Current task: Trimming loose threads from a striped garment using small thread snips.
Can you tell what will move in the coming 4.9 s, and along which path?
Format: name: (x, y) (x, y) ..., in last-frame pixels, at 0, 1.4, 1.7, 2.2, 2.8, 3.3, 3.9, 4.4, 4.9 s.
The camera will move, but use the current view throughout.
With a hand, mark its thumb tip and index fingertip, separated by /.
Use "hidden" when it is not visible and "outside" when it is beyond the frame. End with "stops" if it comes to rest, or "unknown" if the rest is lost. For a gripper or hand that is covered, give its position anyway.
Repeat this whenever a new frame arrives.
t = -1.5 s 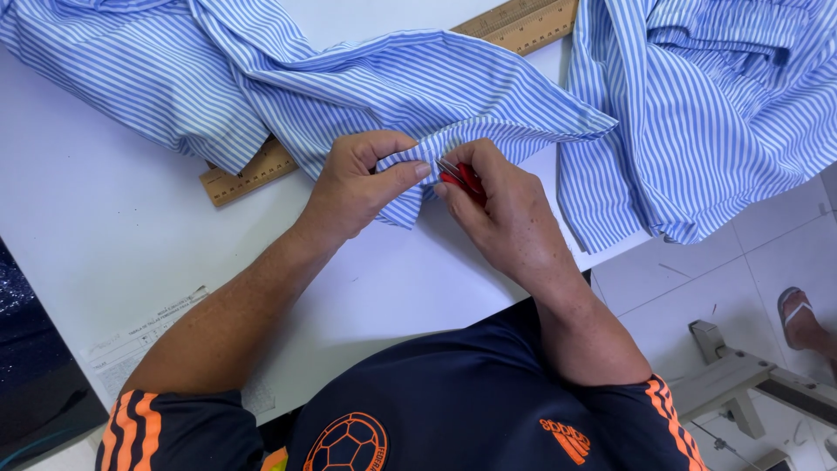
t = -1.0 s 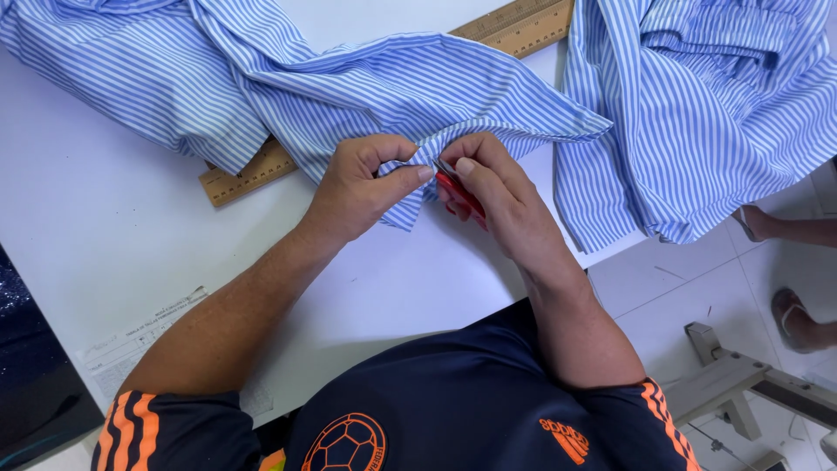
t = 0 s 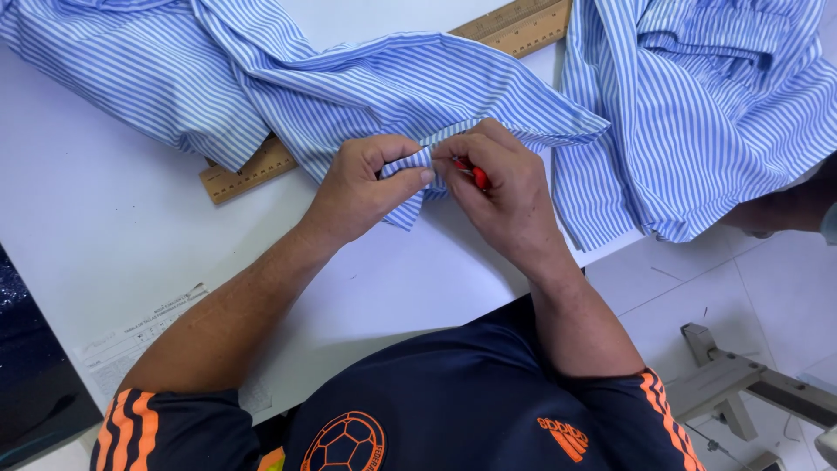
red thread snips: (476, 175) (486, 140) (481, 210) (466, 190) (499, 138) (502, 170) (452, 174) (448, 170) (450, 167)
blue and white striped garment: (347, 101) (342, 108) (355, 96) (362, 97) (356, 94) (355, 94) (365, 96) (359, 93) (360, 88)
left hand: (430, 170)/(436, 170) (413, 165)/(413, 160) (385, 164)/(389, 161) (407, 158)/(402, 181) (447, 187)/(416, 198) (423, 164)/(430, 168) (421, 150)/(433, 158) stops
right hand: (439, 160)/(435, 153) (447, 148)/(440, 139) (461, 181)/(446, 178) (433, 164)/(427, 162) (458, 143)/(455, 152) (461, 170)/(457, 177) (451, 179)/(432, 147) (453, 166)/(433, 156) (453, 165)/(435, 160)

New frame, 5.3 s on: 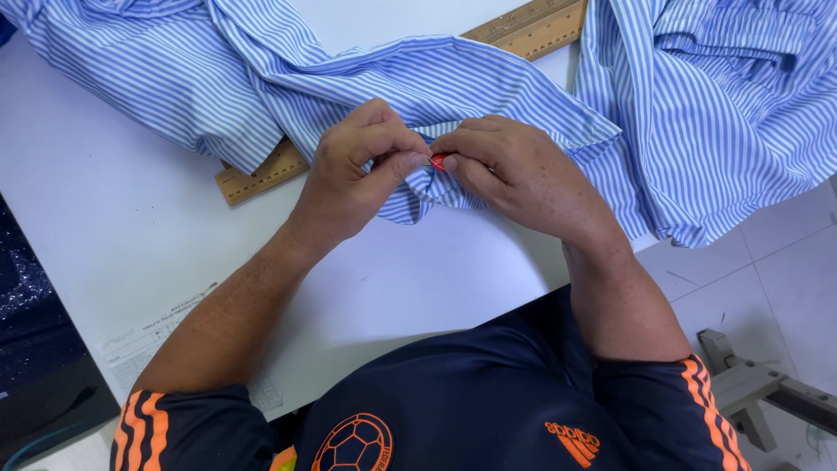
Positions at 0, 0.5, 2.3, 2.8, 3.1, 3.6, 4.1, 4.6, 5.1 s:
red thread snips: (439, 161) (437, 163) (502, 191) (529, 190) (541, 183) (622, 22) (483, 199) (488, 170) (518, 151)
blue and white striped garment: (353, 90) (353, 94) (454, 85) (454, 85) (454, 85) (384, 95) (293, 126) (312, 120) (304, 132)
right hand: (442, 159)/(426, 158) (439, 156)/(426, 160) (501, 195)/(487, 176) (532, 192)/(515, 174) (540, 186)/(526, 162) (595, 22)/(607, 32) (469, 188)/(447, 176) (454, 171)/(449, 162) (465, 157)/(461, 156)

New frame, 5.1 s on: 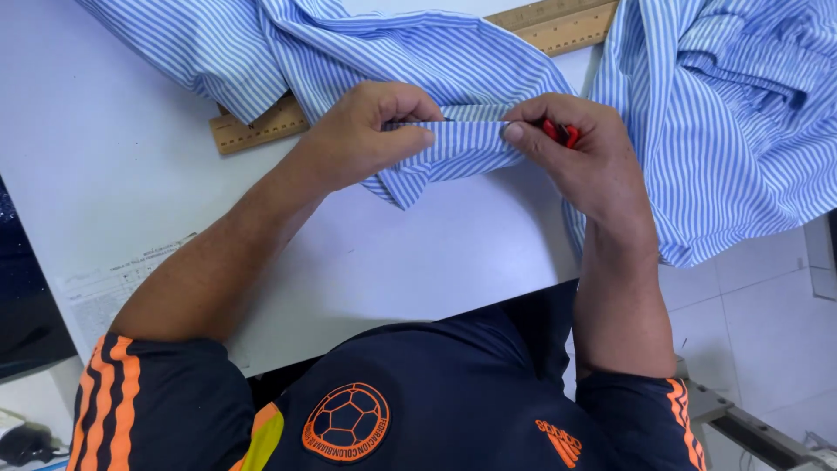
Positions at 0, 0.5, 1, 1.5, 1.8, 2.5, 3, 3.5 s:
red thread snips: (560, 132) (579, 148) (483, 169) stops
blue and white striped garment: (360, 63) (368, 55) (380, 53) (383, 52) (385, 53) (386, 56) stops
left hand: (428, 138)/(439, 139) (443, 131)/(430, 155) (447, 135)/(453, 154) (445, 135)/(454, 152) (445, 135)/(456, 153) (448, 136)/(456, 155) (450, 133)/(463, 151) (452, 133)/(465, 152)
right hand: (505, 128)/(501, 128) (556, 141)/(572, 138) (455, 169)/(459, 159) (459, 165)/(463, 152) (459, 167)/(462, 152) (458, 165)/(464, 151) (465, 170)/(472, 156) (462, 172)/(471, 156)

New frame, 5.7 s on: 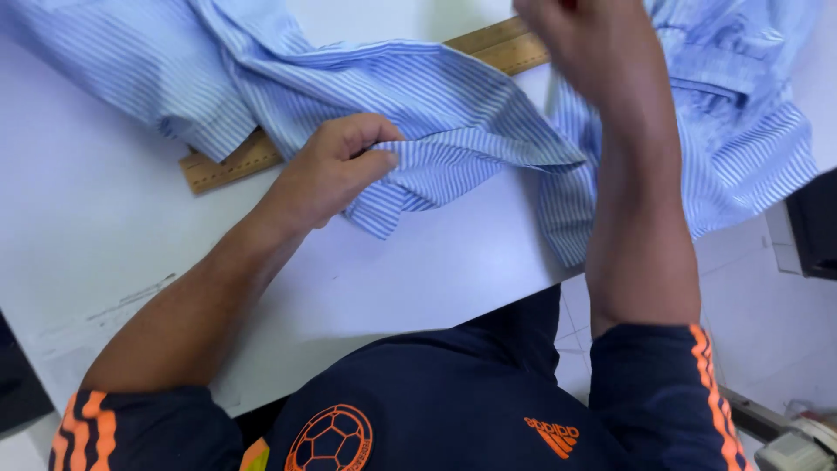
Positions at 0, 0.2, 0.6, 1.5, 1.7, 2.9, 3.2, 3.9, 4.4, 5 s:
red thread snips: hidden (469, 167) (433, 191) (434, 191) (433, 190) (440, 189) (434, 194) (436, 190) (436, 193) (452, 190)
blue and white striped garment: (333, 94) (318, 100) (324, 105) (324, 104) (323, 105) (316, 105) (318, 105) (323, 105) stops
left hand: (391, 163)/(407, 150) (393, 160)/(403, 159) (397, 157)/(407, 170) (401, 154)/(411, 170) (401, 154)/(412, 171) (398, 155)/(406, 172) (397, 156)/(406, 174) (403, 158)/(411, 176) (405, 160)/(409, 181) (401, 154)/(410, 172)

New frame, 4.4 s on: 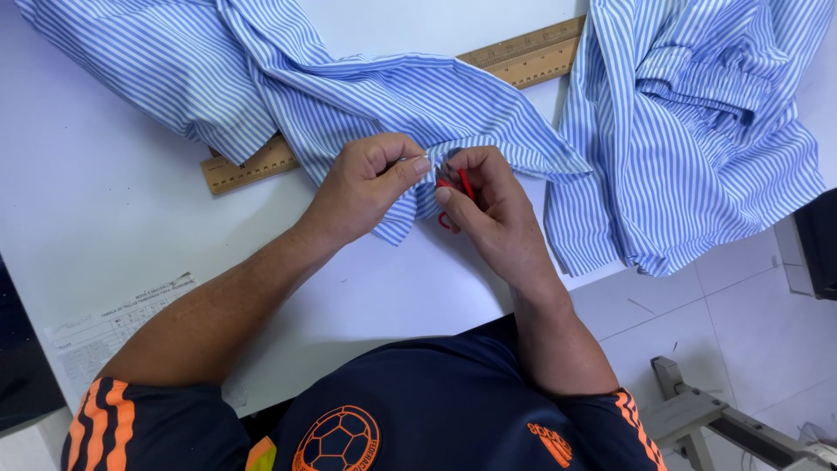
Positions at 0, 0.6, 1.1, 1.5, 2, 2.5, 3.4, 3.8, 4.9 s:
red thread snips: (455, 191) (472, 188) (466, 190) (464, 190) (460, 191) (461, 188) (477, 170) (472, 193) (466, 200)
left hand: (426, 156)/(429, 177) (423, 150)/(431, 168) (429, 158)/(435, 171) (431, 159)/(437, 169) (432, 156)/(435, 170) (432, 155)/(438, 169) (436, 164)/(438, 175) (431, 166)/(440, 180) (437, 170)/(439, 189)
right hand: (441, 193)/(446, 172) (456, 185)/(459, 162) (446, 192)/(447, 157) (445, 191)/(445, 157) (444, 193)/(449, 167) (447, 191)/(451, 164) (461, 169)/(463, 137) (452, 195)/(453, 173) (451, 196)/(456, 175)

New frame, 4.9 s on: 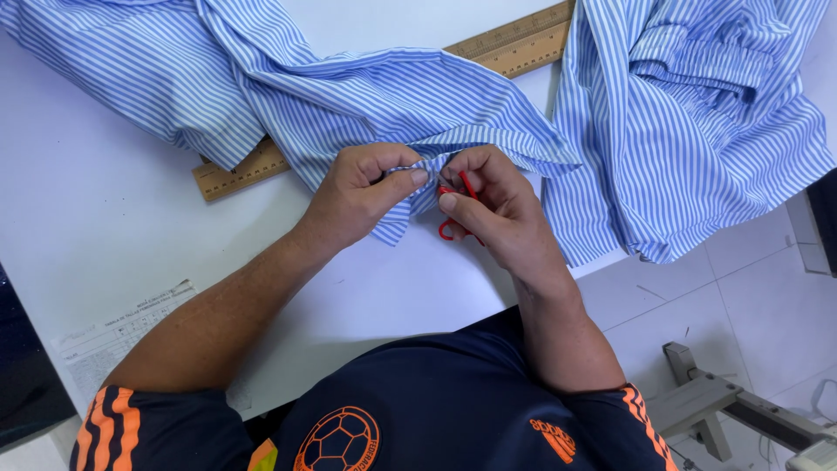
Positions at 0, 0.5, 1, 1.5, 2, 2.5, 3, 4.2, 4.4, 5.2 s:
red thread snips: (458, 196) (474, 200) (476, 186) (464, 193) (462, 190) (460, 196) (466, 190) (482, 199) (474, 200) (475, 201)
left hand: (426, 167)/(430, 186) (424, 167)/(429, 184) (424, 168)/(435, 171) (425, 169)/(436, 171) (426, 169)/(434, 177) (430, 169)/(438, 177) (436, 173)/(442, 180) (430, 182)/(441, 181) stops
right hand: (442, 193)/(446, 171) (459, 185)/(461, 155) (451, 189)/(457, 162) (443, 198)/(444, 173) (444, 193)/(445, 172) (447, 197)/(452, 176) (453, 196)/(458, 174) stops

